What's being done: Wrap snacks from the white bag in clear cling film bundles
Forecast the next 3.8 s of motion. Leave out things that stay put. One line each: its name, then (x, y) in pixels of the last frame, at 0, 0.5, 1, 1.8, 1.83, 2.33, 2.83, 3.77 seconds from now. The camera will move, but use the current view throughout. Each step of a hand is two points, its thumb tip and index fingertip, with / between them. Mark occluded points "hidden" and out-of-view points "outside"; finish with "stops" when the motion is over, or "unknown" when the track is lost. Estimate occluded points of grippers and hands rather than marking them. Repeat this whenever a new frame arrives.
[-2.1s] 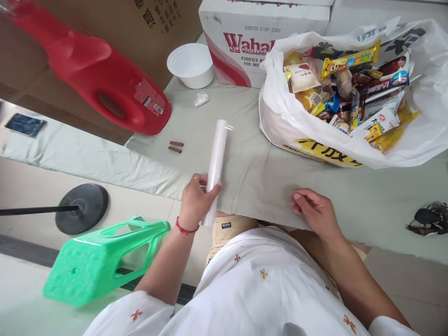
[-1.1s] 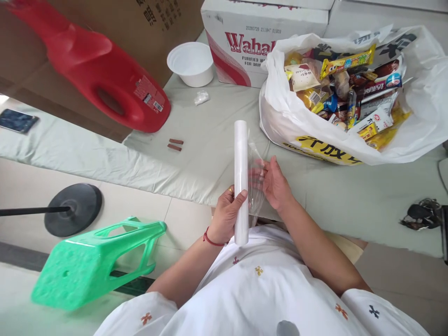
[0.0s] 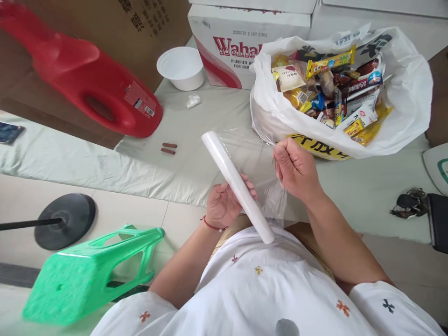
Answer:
cling film roll: (238, 187) (245, 187) (241, 193) (229, 194) (228, 195) (221, 192) (224, 191) (214, 185)
clear cling film sheet: (260, 175) (281, 183) (292, 183) (302, 187) (301, 188) (291, 190) (288, 187) (275, 191)
left hand: (232, 180)/(246, 179) (242, 179)/(248, 180) (250, 184)/(245, 183) (237, 189)/(232, 186) (238, 188)/(231, 186) (230, 180)/(222, 178) (244, 161)/(240, 148) (236, 150)/(229, 149)
right hand: (276, 146)/(275, 163) (324, 143)/(311, 160) (352, 149)/(344, 164) (375, 171)/(369, 180) (373, 172)/(368, 181) (349, 184)/(346, 192) unknown

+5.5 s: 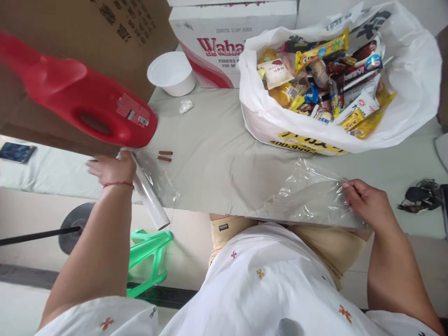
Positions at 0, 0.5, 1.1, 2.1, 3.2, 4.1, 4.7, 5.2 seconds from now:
clear cling film sheet: (311, 194) (323, 198) (328, 192) (322, 188) stops
yellow and white snack packets: (358, 111) (358, 111) (358, 111) (350, 105) outside (301, 185) stops
small light green snack packet: hidden hidden hidden hidden (360, 112) (360, 112) (360, 112) (373, 100)
right hand: (342, 186)/(343, 193) (339, 173)/(341, 181) (371, 163)/(368, 161) (332, 100)/(344, 97) (440, 86)/(438, 88) (308, 190)/(315, 196) (363, 161)/(359, 171) (349, 122)/(352, 116)

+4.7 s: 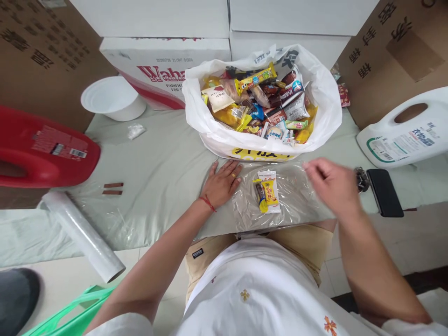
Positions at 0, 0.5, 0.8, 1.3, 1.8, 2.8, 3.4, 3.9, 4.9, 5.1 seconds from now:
clear cling film sheet: (277, 197) (277, 197) (277, 197) (277, 197) (277, 197) (291, 198) (297, 198) (282, 197) (275, 189) (269, 187)
yellow and white snack packets: (267, 192) (267, 192) (267, 192) (267, 192) (267, 192) (267, 192) (274, 202) (272, 207) (265, 194) (260, 194)
small light green snack packet: (296, 124) (301, 114) (305, 108) (282, 185) (277, 185) (283, 189) (287, 197) (284, 194) (278, 188) (275, 190)
left hand: (239, 179)/(244, 167) (239, 179)/(243, 167) (239, 179)/(243, 167) (239, 179)/(243, 167) (223, 167)/(219, 164) (261, 158)/(260, 161) (279, 182)/(287, 182) (273, 184)/(282, 181) (266, 169)/(264, 167) (245, 162)/(248, 165)
right hand: (301, 165)/(303, 173) (294, 131)/(295, 126) (319, 114)/(321, 109) (277, 199)/(285, 202) (277, 200)/(281, 189) (291, 227)/(290, 228) (315, 201)/(320, 197) (281, 199)/(282, 203) (264, 209)/(260, 200) (264, 213)/(260, 208)

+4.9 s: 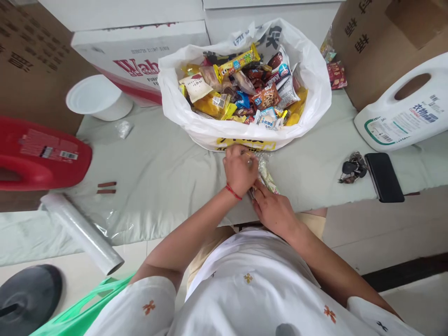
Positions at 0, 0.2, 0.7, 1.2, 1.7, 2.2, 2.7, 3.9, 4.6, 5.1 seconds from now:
clear cling film sheet: (263, 179) (257, 178) (254, 184) (250, 185) (249, 185) (251, 188) (263, 192) (265, 203) (258, 190) (262, 193)
yellow and white snack packets: (258, 185) (253, 185) (251, 191) (250, 192) (248, 191) (250, 191) hidden (260, 201) (257, 192) (261, 196)
small light green snack packet: (267, 178) (266, 181) (262, 185) (260, 186) (259, 186) (259, 187) (266, 191) (273, 199) (264, 186) (267, 185)
left hand: (256, 160)/(253, 157) (235, 154)/(237, 156) (249, 170)/(249, 167) (245, 163)/(247, 158) (236, 165)/(233, 164) (242, 177)/(233, 169) (257, 197)/(261, 196) (257, 205)/(265, 192) (266, 211)/(265, 206) (260, 201)/(265, 200)
right hand: (255, 200)/(252, 192) (255, 204)/(252, 199) (256, 211)/(249, 204) (257, 212)/(251, 209) (257, 213)/(249, 207) (257, 214)/(249, 208) (255, 213)/(251, 206) (284, 220)/(274, 219) (265, 203)/(269, 202) (273, 205)/(265, 200)

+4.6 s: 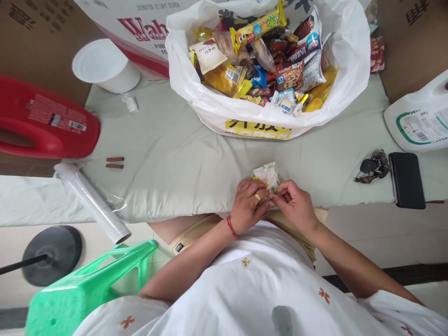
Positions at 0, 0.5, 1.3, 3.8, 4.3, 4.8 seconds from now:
cling film roll: (93, 203) (93, 203) (93, 203) (106, 210) (159, 193) (171, 196)
clear cling film sheet: (266, 181) (270, 185) (272, 188) hidden hidden hidden
small light green snack packet: (273, 177) (277, 178) (279, 185) hidden hidden hidden
left hand: (272, 204)/(271, 198) (267, 193)/(272, 192) (268, 190)/(273, 189) (127, 218)/(117, 228) (181, 219)/(164, 227) (187, 214)/(176, 219)
right hand: (272, 195)/(277, 195) (280, 198)/(272, 192) (283, 208)/(274, 185) (247, 188)/(245, 189) (153, 197)/(166, 182) (199, 177)/(205, 186)

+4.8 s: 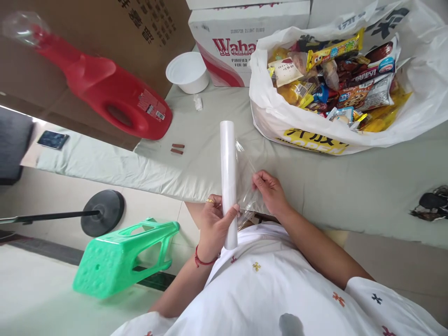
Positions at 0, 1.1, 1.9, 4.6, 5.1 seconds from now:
cling film roll: (229, 184) (237, 185) (243, 186) (220, 193) (149, 186)
clear cling film sheet: (246, 182) (265, 177) (294, 182) (279, 194) (300, 204)
left hand: (238, 203)/(224, 205) (240, 172)/(246, 170) (254, 176)/(249, 171) (225, 153)/(215, 163) (148, 138)/(134, 150)
right hand: (255, 173)/(252, 182) (264, 146)/(272, 161) (337, 141)/(334, 154) (285, 174)/(287, 181) (313, 179)/(313, 185)

